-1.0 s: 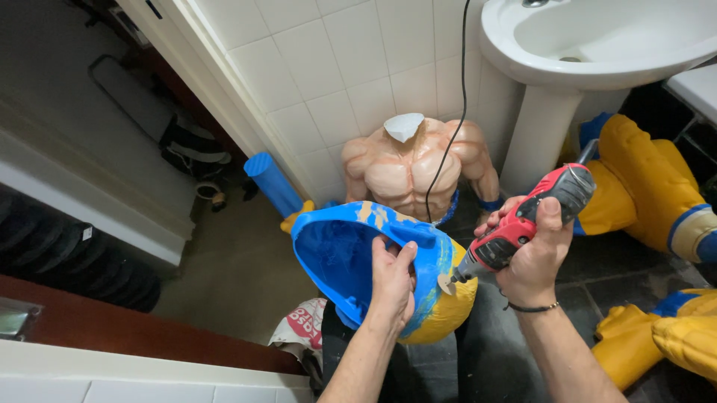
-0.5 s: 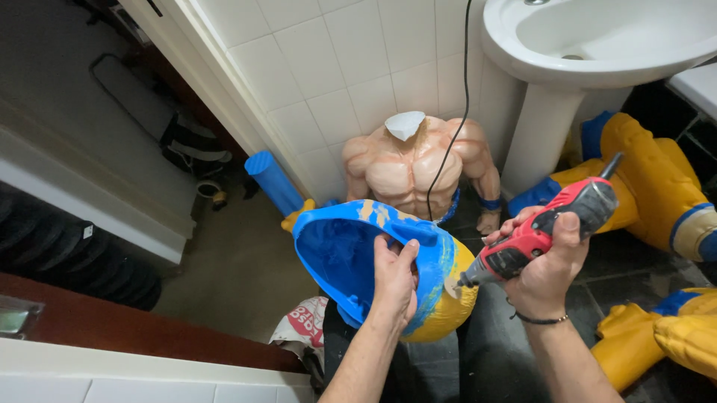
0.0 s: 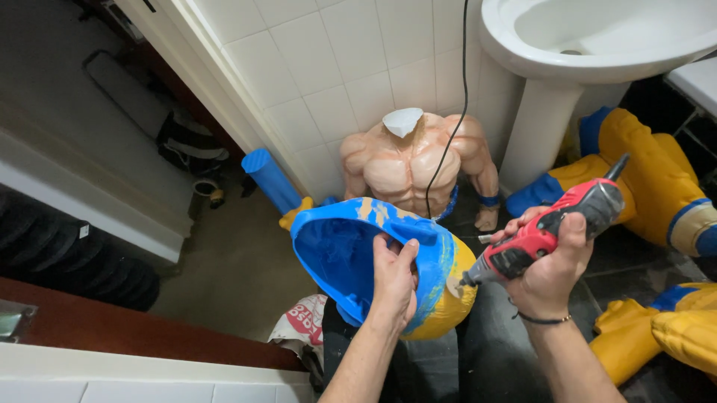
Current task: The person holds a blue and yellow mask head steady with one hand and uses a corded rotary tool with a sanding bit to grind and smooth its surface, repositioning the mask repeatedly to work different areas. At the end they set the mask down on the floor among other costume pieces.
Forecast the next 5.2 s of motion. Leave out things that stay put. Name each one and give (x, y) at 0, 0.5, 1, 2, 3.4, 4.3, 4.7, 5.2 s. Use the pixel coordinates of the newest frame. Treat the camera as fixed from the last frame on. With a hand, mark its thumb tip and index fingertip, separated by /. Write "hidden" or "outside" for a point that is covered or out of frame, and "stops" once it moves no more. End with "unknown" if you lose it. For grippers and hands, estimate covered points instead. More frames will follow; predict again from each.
blue and yellow mask head: (387, 266) (384, 270) (386, 271) (388, 276) (391, 279) stops
red and black corded rotary tool: (547, 229) (549, 234) (555, 227) (550, 216) (528, 200) (529, 207) (537, 214) (544, 223)
left hand: (416, 241)/(403, 226) (416, 252)/(401, 233) (417, 264)/(403, 243) (427, 308)/(400, 263) (433, 330)/(406, 282) stops
right hand: (578, 220)/(541, 216) (585, 220)/(542, 221) (597, 214)/(549, 217) (585, 193)/(536, 208) (541, 172)/(515, 185) (542, 185)/(512, 198) (550, 194)/(520, 203) (567, 203)/(527, 215)

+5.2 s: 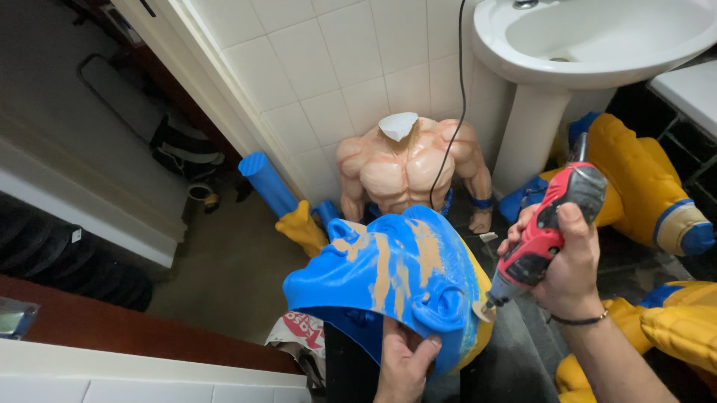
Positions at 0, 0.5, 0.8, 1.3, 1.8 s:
blue and yellow mask head: (393, 288) (396, 298) (397, 301) (398, 299) (405, 298)
red and black corded rotary tool: (548, 229) (541, 202) (532, 184) (540, 199) (591, 226)
left hand: (437, 338)/(408, 289) (446, 370)/(428, 323) (446, 370)/(424, 321) (446, 374)/(423, 320) (415, 352)/(409, 312)
right hand: (571, 210)/(530, 221) (562, 173)/(529, 189) (553, 153)/(523, 172) (564, 169)/(523, 189) (649, 201)/(599, 197)

